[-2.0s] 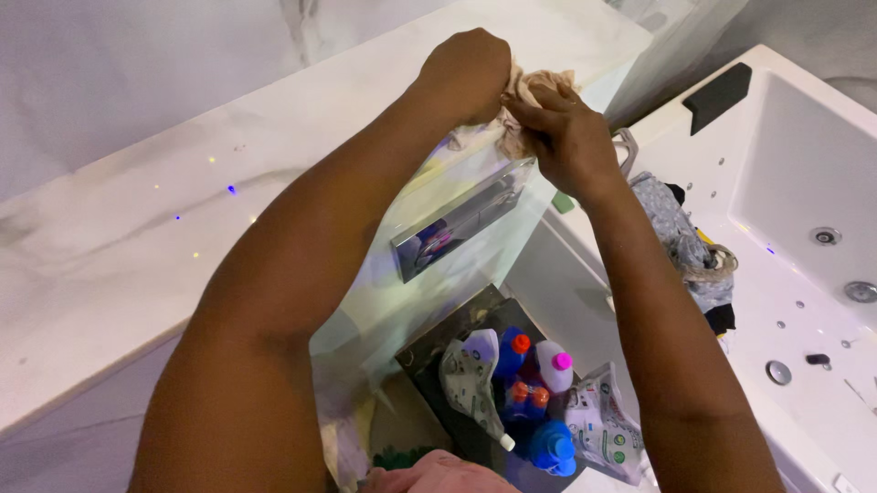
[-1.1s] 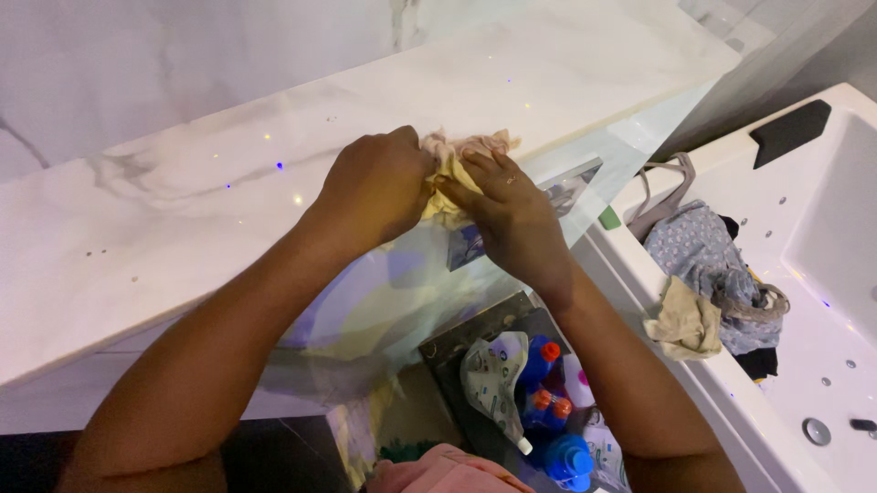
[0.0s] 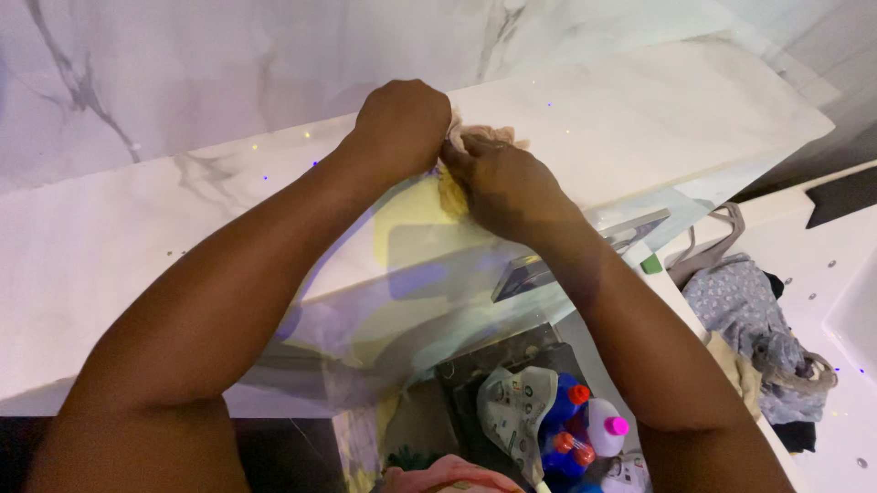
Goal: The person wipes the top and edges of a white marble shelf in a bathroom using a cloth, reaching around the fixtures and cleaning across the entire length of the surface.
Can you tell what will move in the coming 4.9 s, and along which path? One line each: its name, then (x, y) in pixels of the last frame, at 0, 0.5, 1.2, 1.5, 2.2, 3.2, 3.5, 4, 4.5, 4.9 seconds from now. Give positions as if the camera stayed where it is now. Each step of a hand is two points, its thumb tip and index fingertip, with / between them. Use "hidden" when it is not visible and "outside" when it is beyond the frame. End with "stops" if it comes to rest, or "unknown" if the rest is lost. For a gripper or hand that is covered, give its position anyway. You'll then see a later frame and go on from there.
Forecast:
crumpled peach cleaning cloth: (460, 153) (449, 120) (331, 228) (208, 285) (105, 244) (35, 168) (17, 196) outside (13, 345) (135, 306)
left hand: (420, 150)/(424, 137) (413, 103)/(413, 95) (302, 265)/(303, 257) (177, 328)/(175, 332) (76, 264)/(69, 254) (1, 186)/(8, 182) (1, 225)/(8, 225) outside outside/(4, 373) (122, 349)/(124, 339)
right hand: (468, 179)/(441, 138) (440, 139)/(422, 109) (367, 271)/(318, 247) (276, 321)/(200, 305) (139, 274)/(78, 260) (55, 209)/(41, 206) (44, 236)/(31, 244) (43, 314)/outside (91, 373)/(14, 378) (199, 342)/(133, 339)

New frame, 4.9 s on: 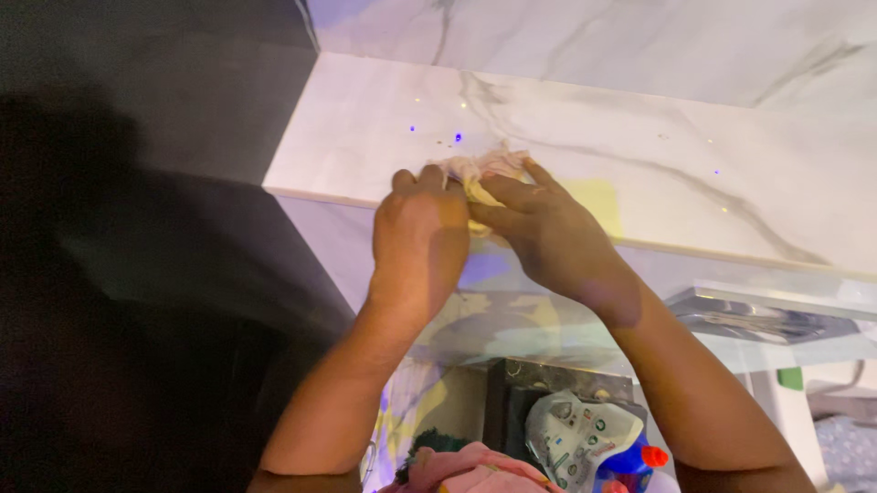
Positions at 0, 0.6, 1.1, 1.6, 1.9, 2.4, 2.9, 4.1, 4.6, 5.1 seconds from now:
crumpled peach cleaning cloth: (477, 179) (628, 192) (750, 195) (858, 207) outside outside outside outside outside outside
left hand: (451, 207)/(450, 201) (600, 219)/(597, 206) (725, 222)/(711, 228) (817, 233)/(821, 223) (871, 243)/outside outside outside unknown
right hand: (498, 232)/(463, 203) (641, 244)/(619, 223) (739, 255)/(733, 236) (839, 253)/(819, 233) outside outside outside outside outside outside

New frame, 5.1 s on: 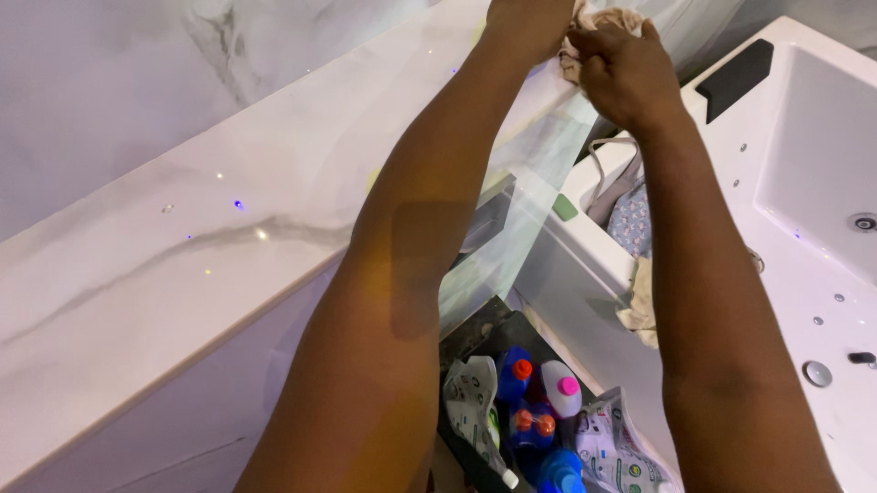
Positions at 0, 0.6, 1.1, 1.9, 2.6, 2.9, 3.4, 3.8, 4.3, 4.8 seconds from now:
crumpled peach cleaning cloth: (584, 36) (567, 78) (527, 131) (381, 225) (361, 173) (343, 136) (322, 93) (317, 164) (251, 286) (239, 225)
left hand: (559, 18)/(558, 7) (538, 66)/(534, 61) (502, 134)/(493, 128) (361, 264)/(359, 248) (328, 171)/(324, 156) (305, 138)/(300, 121) (286, 93)/(286, 87) (292, 185)/(285, 175) (245, 315)/(247, 306) (220, 249)/(210, 240)
right hand: (599, 56)/(572, 32) (568, 107)/(552, 95) (541, 180)/(507, 149) (416, 284)/(368, 255) (345, 224)/(339, 203) (331, 175)/(331, 176) (317, 129)/(319, 131) (317, 211)/(299, 201) (272, 346)/(225, 331) (237, 279)/(222, 275)

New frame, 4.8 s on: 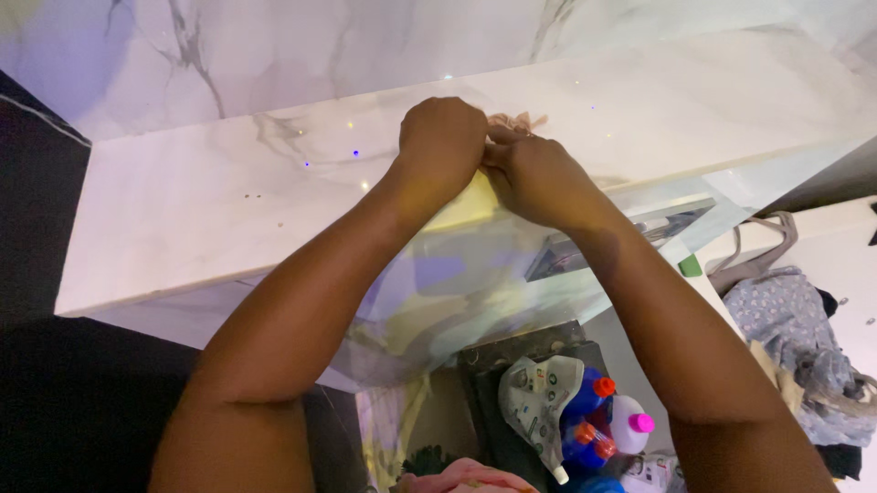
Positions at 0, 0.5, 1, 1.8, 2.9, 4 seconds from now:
crumpled peach cleaning cloth: (499, 133) (470, 83) (443, 94) (359, 164) (323, 111) (154, 191)
left hand: (464, 149)/(460, 140) (441, 91)/(437, 84) (413, 108)/(411, 106) (337, 193)/(337, 191) (294, 124)/(290, 118) (126, 198)/(117, 193)
right hand: (489, 165)/(474, 161) (465, 110)/(455, 111) (449, 128)/(428, 114) (371, 208)/(347, 192) (325, 145)/(307, 142) (175, 218)/(138, 200)

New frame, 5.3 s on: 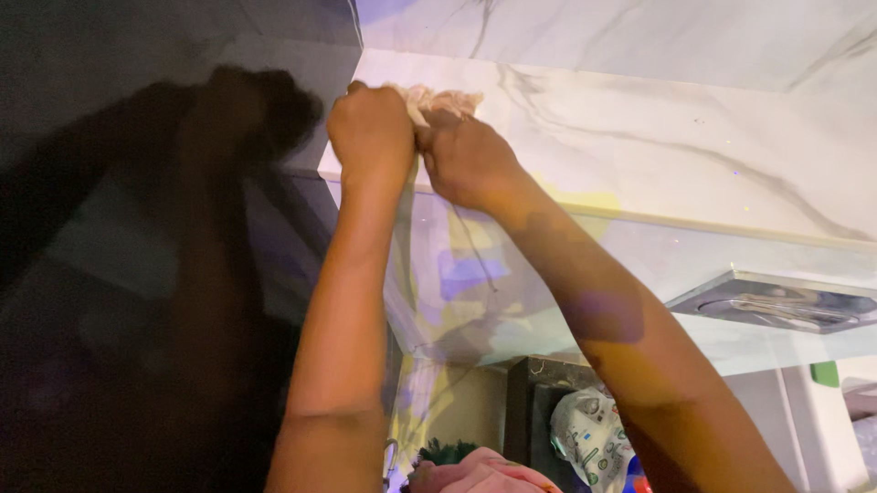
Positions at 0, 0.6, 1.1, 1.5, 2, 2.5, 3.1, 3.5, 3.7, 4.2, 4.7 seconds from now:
crumpled peach cleaning cloth: (422, 112) (467, 177) (578, 200) (684, 211) (759, 184) (810, 125) (834, 131) outside outside outside outside
left hand: (390, 117)/(384, 114) (437, 200)/(435, 200) (547, 219)/(545, 217) (651, 232)/(647, 228) (721, 183)/(715, 179) (768, 112)/(767, 109) (790, 123)/(789, 123) (853, 223)/(851, 218) outside outside outside
right hand: (430, 150)/(417, 142) (489, 235)/(462, 205) (594, 251)/(573, 231) (697, 262)/(679, 236) (757, 218)/(743, 191) (807, 149)/(793, 127) (827, 158)/(817, 133) outside outside outside outside

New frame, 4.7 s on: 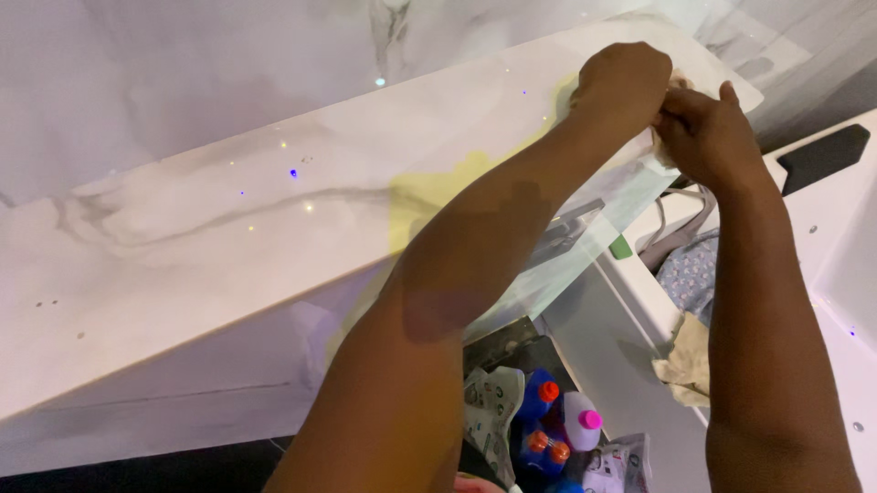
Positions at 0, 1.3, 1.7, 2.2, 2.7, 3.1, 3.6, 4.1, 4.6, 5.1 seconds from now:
crumpled peach cleaning cloth: (666, 101) (718, 74) (708, 87) (643, 120) (545, 162) (455, 204) (325, 265) (132, 343) outside outside
left hand: (643, 111)/(638, 93) (692, 85)/(706, 69) (672, 101)/(682, 88) (604, 144)/(609, 129) (512, 208)/(525, 187) (419, 264)/(441, 226) (286, 331)/(313, 292) (117, 413)/(113, 378) outside outside
right hand: (659, 116)/(655, 114) (729, 90)/(718, 75) (714, 109)/(702, 91) (650, 145)/(635, 125) (558, 193)/(540, 173) (478, 239)/(451, 221) (366, 301)/(331, 279) (209, 374)/(146, 360) (45, 458)/outside outside

